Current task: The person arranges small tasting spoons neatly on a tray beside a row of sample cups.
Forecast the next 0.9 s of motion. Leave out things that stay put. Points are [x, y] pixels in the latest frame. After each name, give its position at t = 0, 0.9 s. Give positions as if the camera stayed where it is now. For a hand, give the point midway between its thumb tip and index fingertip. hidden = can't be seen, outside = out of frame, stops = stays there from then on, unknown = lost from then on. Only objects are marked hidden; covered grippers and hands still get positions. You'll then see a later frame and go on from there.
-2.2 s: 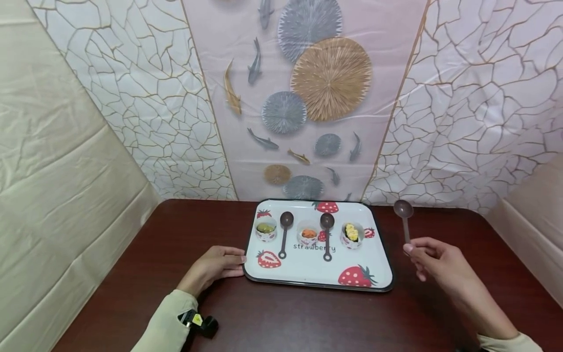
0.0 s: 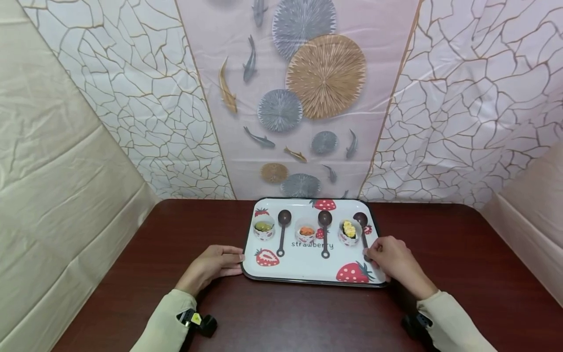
right hand: [372, 255] [386, 246]

